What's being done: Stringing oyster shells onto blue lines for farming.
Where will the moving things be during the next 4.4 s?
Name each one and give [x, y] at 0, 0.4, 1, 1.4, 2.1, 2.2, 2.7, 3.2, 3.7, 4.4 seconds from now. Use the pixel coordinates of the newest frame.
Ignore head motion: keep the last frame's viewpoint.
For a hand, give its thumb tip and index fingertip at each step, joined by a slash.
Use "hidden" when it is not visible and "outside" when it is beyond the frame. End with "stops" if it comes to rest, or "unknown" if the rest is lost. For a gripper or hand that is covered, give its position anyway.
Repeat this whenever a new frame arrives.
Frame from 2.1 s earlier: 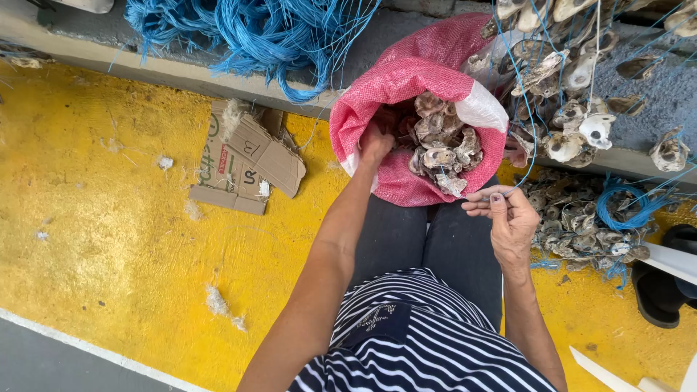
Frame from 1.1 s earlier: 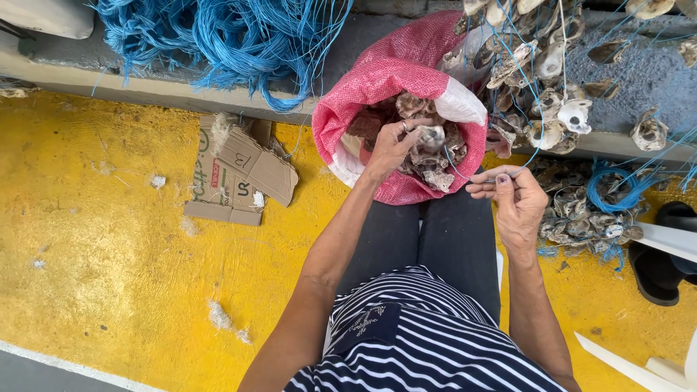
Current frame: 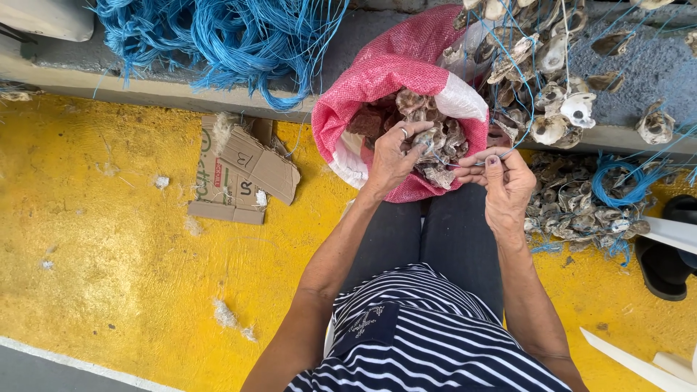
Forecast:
blue line: [521, 142] [535, 152] [529, 154] [512, 155] [505, 158] stops
grey oyster shell: [429, 138] [438, 150] hidden hidden hidden hidden hidden hidden hidden hidden
white oyster shell with dark spot: hidden hidden hidden hidden hidden hidden hidden [400, 131] [417, 135] [427, 166]
left hand: [427, 145]/[430, 124] [432, 144]/[437, 127] [389, 134]/[384, 131] [379, 143]/[371, 134] [381, 143]/[369, 143] [380, 143]/[368, 141] [381, 137]/[366, 124] [393, 134]/[391, 129] [405, 142]/[405, 130] [378, 134]/[374, 118]
right hand: [491, 154]/[479, 156] [513, 158]/[501, 159] [503, 166]/[493, 167] [482, 176]/[473, 176] stops

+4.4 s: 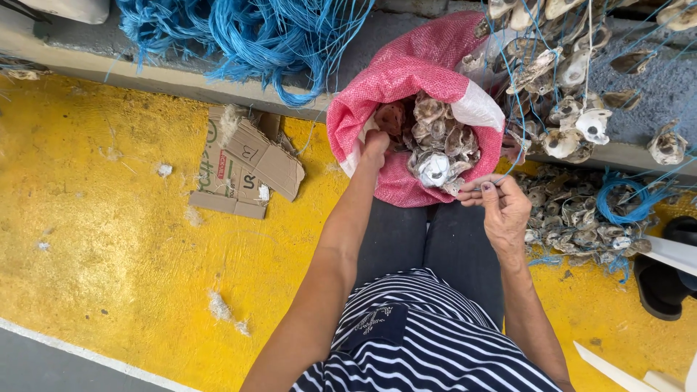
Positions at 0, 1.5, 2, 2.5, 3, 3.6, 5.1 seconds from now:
blue line: [515, 162] [504, 166] [502, 165] [501, 165] [513, 166] [524, 165] [513, 165]
left hand: [386, 133]/[383, 117] [398, 141]/[390, 117] [400, 136]/[397, 112] [399, 142]/[398, 126] [440, 147]/[442, 132] [433, 146]/[439, 120] [370, 126]/[374, 118]

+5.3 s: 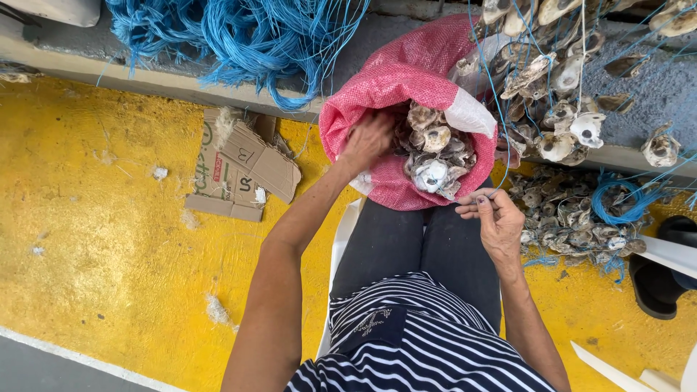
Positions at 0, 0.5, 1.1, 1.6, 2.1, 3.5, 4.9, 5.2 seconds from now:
left hand: [370, 142]/[379, 131] [390, 142]/[390, 129] [395, 143]/[384, 114] [400, 140]/[402, 124] [401, 150]/[400, 131] [404, 148]/[397, 123] [401, 136]/[399, 114] [391, 135]/[386, 125]

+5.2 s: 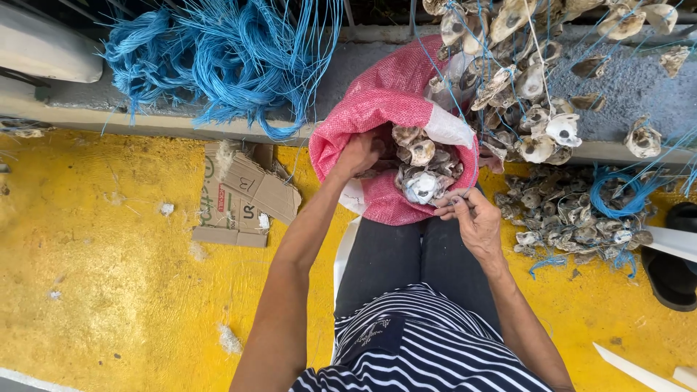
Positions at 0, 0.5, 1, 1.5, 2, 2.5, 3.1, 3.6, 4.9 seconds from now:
blue line: [474, 172] [506, 165] [502, 163] [510, 169] [504, 168] [497, 164] [498, 161] [468, 255] [504, 188]
beige oyster shell: hidden [394, 161] [416, 167] [399, 159] [399, 159] hidden hidden hidden hidden
cream oyster shell: hidden hidden hidden hidden hidden [394, 145] [401, 135] [397, 128] [378, 157]
left hand: [377, 148]/[371, 139] [403, 168]/[404, 151] [397, 201]/[408, 190] [389, 184]/[387, 171] [387, 173]/[386, 141] [391, 142]/[381, 135] [407, 128]/[411, 117] [396, 122]/[397, 103] [381, 155]/[377, 145]
right hand: [457, 197]/[447, 196] [475, 185]/[465, 185] [470, 188]/[467, 182] [482, 192]/[477, 186] [471, 194]/[467, 189] [468, 189]/[460, 183] [471, 182]/[464, 174] [427, 302]/[412, 301] [472, 210]/[465, 209]

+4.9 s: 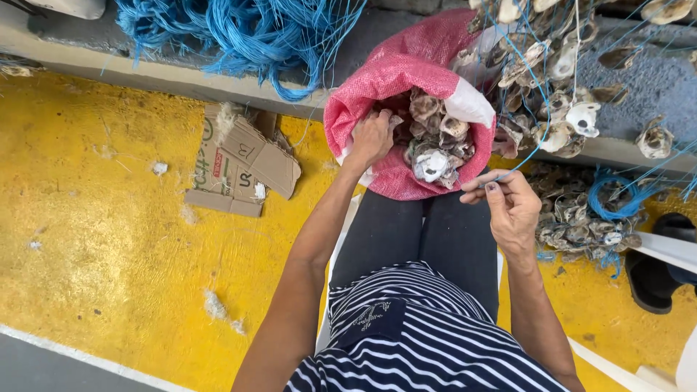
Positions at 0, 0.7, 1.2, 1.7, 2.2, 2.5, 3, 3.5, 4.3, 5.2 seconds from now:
blue line: [528, 158] [532, 151] [530, 149] [533, 150] [530, 152] [528, 153] [528, 153] [529, 152] [531, 142] [536, 144]
ridged pale oyster shell: hidden hidden hidden hidden [405, 113] [382, 124] [379, 117] hidden hidden hidden
left hand: [393, 122]/[389, 111] [423, 146]/[417, 144] [420, 150]/[413, 148] [416, 116]/[405, 100] [389, 119]/[387, 115] [375, 120]/[373, 114] [423, 144]/[411, 140] [407, 134]/[400, 133] [426, 145]/[432, 124] [427, 150]/[431, 135]
right hand: [491, 180]/[484, 179] [495, 174]/[486, 172] [493, 175]/[483, 172] [494, 178]/[486, 175] [494, 179]/[486, 177] [492, 180]/[483, 178] [491, 180]/[484, 179] [493, 180]/[486, 177] [489, 167]/[483, 162] [498, 161]/[491, 158]

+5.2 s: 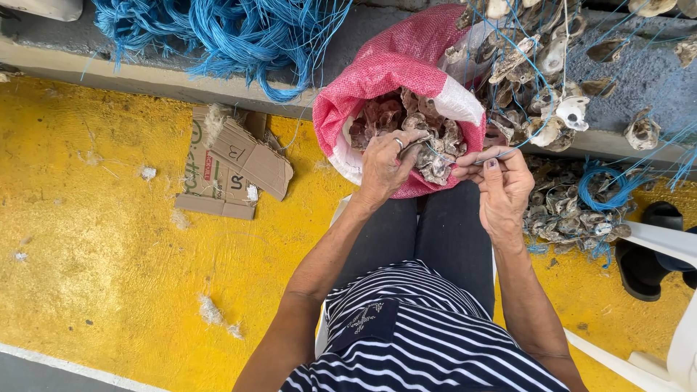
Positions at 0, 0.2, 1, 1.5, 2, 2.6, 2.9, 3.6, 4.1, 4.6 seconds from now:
blue line: [527, 140] [527, 138] [491, 134] [491, 116] outside outside outside outside hidden hidden
mottled brown oyster shell: [415, 146] [417, 145] [427, 167] [429, 163] [395, 51] [447, 18] outside outside outside outside
left hand: [419, 149]/[423, 134] [425, 150]/[422, 122] [424, 161]/[435, 153] [432, 150]/[454, 142] [401, 1]/outside outside outside outside outside outside
right hand: [490, 159]/[483, 156] [483, 160]/[476, 155] [445, 163]/[437, 151] [457, 165]/[445, 155] [551, 154]/[534, 145] [492, 19]/[474, 2] outside outside unknown

